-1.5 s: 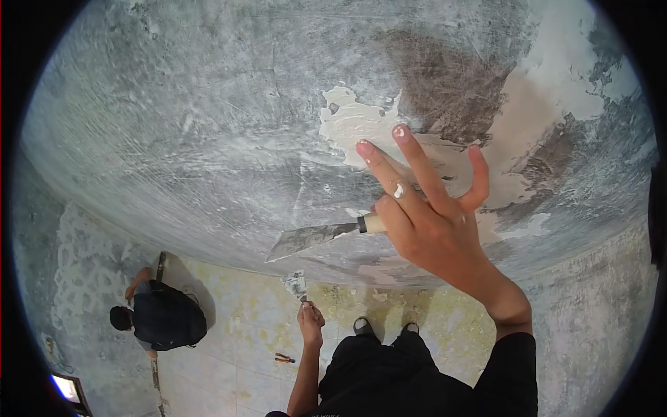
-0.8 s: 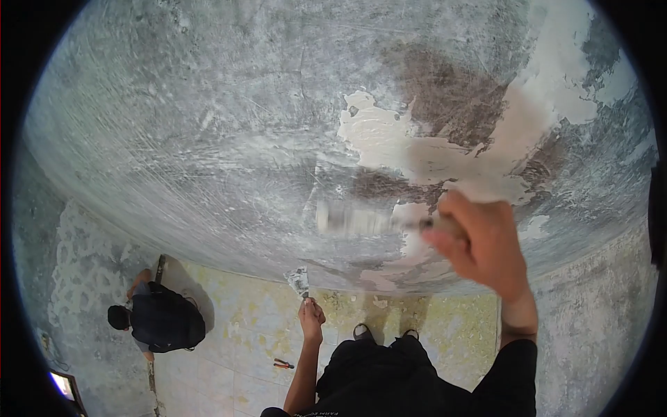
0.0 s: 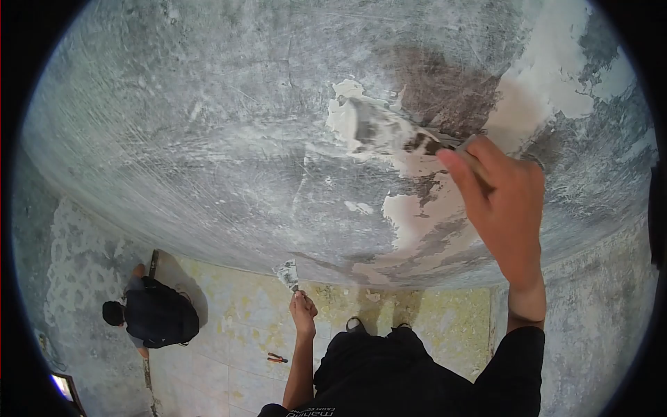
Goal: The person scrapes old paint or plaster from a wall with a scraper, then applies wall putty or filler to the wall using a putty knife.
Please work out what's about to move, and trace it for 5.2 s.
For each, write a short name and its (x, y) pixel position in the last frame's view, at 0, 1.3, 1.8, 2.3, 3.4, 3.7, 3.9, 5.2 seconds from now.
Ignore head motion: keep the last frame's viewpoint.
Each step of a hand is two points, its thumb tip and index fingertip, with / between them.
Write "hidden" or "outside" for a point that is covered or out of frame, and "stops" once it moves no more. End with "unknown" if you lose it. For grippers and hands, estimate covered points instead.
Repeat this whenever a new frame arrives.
wide putty knife with wooden handle: (417, 140) (434, 299) (455, 308) (440, 297) hidden hidden hidden (471, 296)
plaster-covered scraper with pale handle: (293, 285) (306, 308) (331, 301) (339, 283) (354, 276) (352, 286) (344, 290) (378, 307)
left hand: (297, 292)/(306, 297) (309, 316)/(319, 321) (339, 317)/(338, 323) (339, 296)/(343, 310) (356, 291)/(361, 294) (353, 298)/(358, 301) (349, 301)/(353, 303) (380, 317)/(387, 320)
right hand: (447, 154)/(477, 173) (420, 335)/(432, 329) (433, 329)/(438, 330) (437, 318)/(440, 315) unknown

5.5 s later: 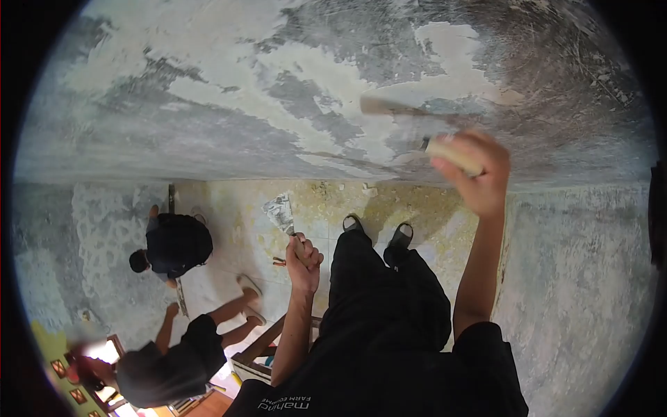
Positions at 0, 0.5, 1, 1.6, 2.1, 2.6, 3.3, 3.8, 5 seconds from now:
wide putty knife with wooden handle: (429, 146) (495, 206) (432, 194) (410, 131) (445, 152) (464, 168) (397, 187) (397, 174) (389, 169)
plaster-covered scraper with pale handle: (288, 227) (275, 241) (290, 235) (283, 239) (276, 244) (275, 239) (289, 228) (283, 241) (287, 240)
left hand: (292, 237)/(303, 241) (280, 250)/(292, 252) (294, 245)/(305, 249) (290, 250)/(299, 253) (280, 252)/(291, 255) (283, 249)/(294, 252) (296, 241)/(304, 246) (291, 252)/(299, 257) (293, 249)/(301, 254)
right hand: (438, 162)/(445, 143) (493, 189)/(501, 186) (445, 192)/(453, 194) (430, 145)/(429, 133) (463, 164)/(467, 151) (482, 178)/(485, 171) (393, 193)/(404, 184) (390, 174)/(382, 142) (408, 186)/(408, 174)

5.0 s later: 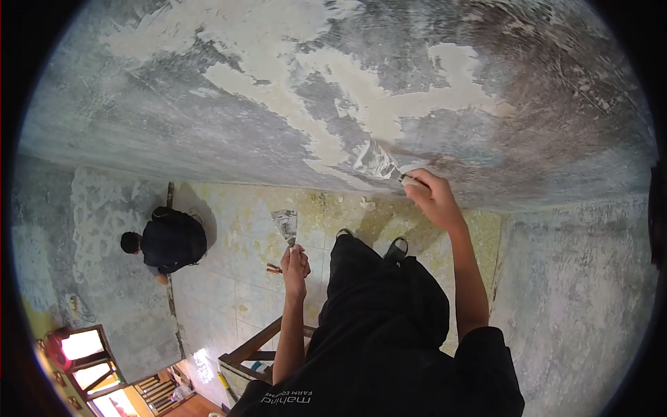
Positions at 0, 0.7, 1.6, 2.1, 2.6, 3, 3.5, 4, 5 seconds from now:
wide putty knife with wooden handle: (394, 173) (472, 203) (396, 148) (477, 149) (481, 123) (461, 198) (456, 216) (443, 234) (446, 224)
plaster-covered scraper with pale handle: (290, 237) (305, 236) (310, 233) (306, 237) (313, 228) (345, 243) (353, 245) (355, 237) (358, 231)
left hand: (295, 246)/(302, 252) (309, 247)/(315, 253) (316, 246)/(322, 253) (311, 249)/(317, 256) (317, 241)/(322, 248) (332, 262)/(342, 274) (337, 264)/(349, 279) (344, 254)/(352, 271) (345, 249)/(357, 263)
right hand: (411, 189)/(411, 178) (470, 219)/(471, 219) (415, 167)/(419, 151) (486, 170)/(494, 160) (497, 143)/(503, 131) (481, 223)/(480, 210) (474, 241)/(474, 225) (467, 251)/(467, 232) (466, 243)/(467, 226)

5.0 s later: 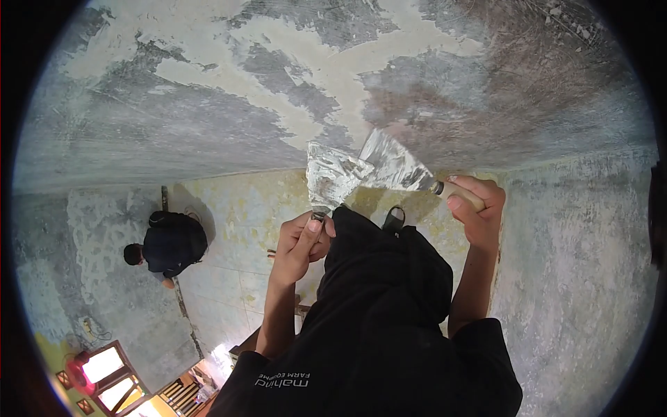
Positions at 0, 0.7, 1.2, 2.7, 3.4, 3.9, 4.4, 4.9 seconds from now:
wide putty knife with wooden handle: (422, 179) (425, 171) (406, 202) (448, 178) (459, 236) (478, 317) (525, 311) (610, 234)
plaster-covered scraper with pale handle: (325, 199) (338, 201) (348, 193) (360, 189) (375, 239) (337, 276) (306, 286) (417, 210)
left hand: (312, 219)/(331, 234) (328, 219)/(342, 239) (340, 214)/(355, 232) (353, 206)/(358, 225) (363, 262)/(360, 263) (333, 292)/(338, 298) (306, 299)/(319, 303) (416, 234)/(428, 242)
right hand: (447, 199)/(447, 180) (447, 196)/(449, 179) (429, 214)/(431, 201) (469, 199)/(468, 195) (476, 267)/(471, 259) (492, 347)/(484, 328) (529, 340)/(540, 318) (616, 252)/(621, 244)

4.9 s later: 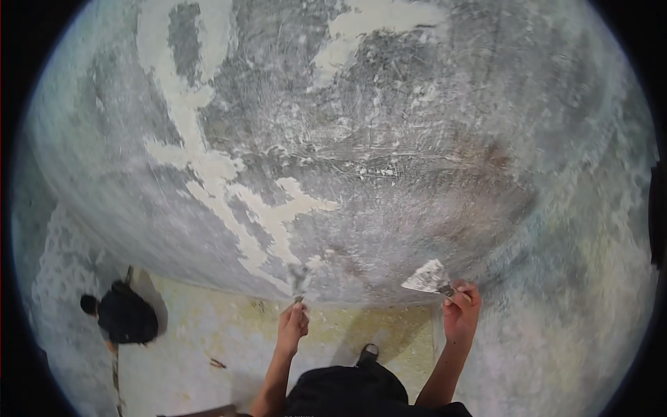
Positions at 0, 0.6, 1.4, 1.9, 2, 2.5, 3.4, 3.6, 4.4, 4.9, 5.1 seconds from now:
wide putty knife with wooden handle: (441, 286) (441, 241) (410, 155) (409, 148) (406, 144) (408, 146) (427, 161) (408, 166) (447, 146) (397, 194) (393, 200)
plaster-covered scraper with pale handle: (298, 292) (338, 280) (323, 264) (327, 262) (330, 261) (330, 260) (324, 263) (322, 263) (325, 261) (320, 247) (320, 237)
left hand: (297, 305)/(307, 314) (339, 290)/(345, 301) (320, 275)/(325, 285) (325, 272)/(329, 282) (326, 272)/(331, 282) (326, 270)/(330, 280) (321, 272)/(325, 282) (320, 273)/(325, 281) (321, 271)/(327, 280) (310, 256)/(324, 270) (310, 247)/(324, 262)
right hand: (455, 295)/(461, 289) (457, 248)/(466, 241) (431, 157)/(440, 153) (432, 150)/(444, 147) (430, 148)/(442, 145) (433, 152)/(446, 152) (447, 167)/(462, 170) (430, 168)/(445, 169) (467, 159)/(479, 162) (418, 206)/(415, 195) (413, 209)/(410, 200)

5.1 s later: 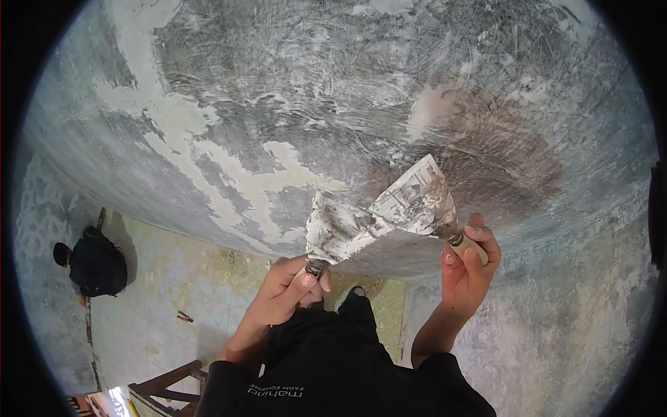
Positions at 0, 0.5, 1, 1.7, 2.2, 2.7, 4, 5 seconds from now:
wide putty knife with wooden handle: (442, 221) (430, 232) (443, 219) (450, 229) (450, 231) (409, 250) (437, 239) (432, 242)
plaster-covered scraper with pale handle: (324, 253) (332, 235) (314, 243) (328, 249) (328, 246) (315, 231) (323, 239) (357, 257)
left hand: (310, 275)/(324, 287) (318, 255)/(327, 276) (299, 265)/(315, 286) (316, 267)/(324, 289) (315, 264)/(321, 287) (300, 249)/(312, 273) (314, 257)/(319, 275) (346, 272)/(337, 280)
right hand: (468, 245)/(465, 230) (453, 257)/(454, 244) (461, 243)/(467, 231) (447, 256)/(465, 241) (446, 254)/(467, 243) (426, 261)/(430, 255) (450, 260)/(458, 245) (445, 261)/(455, 245)

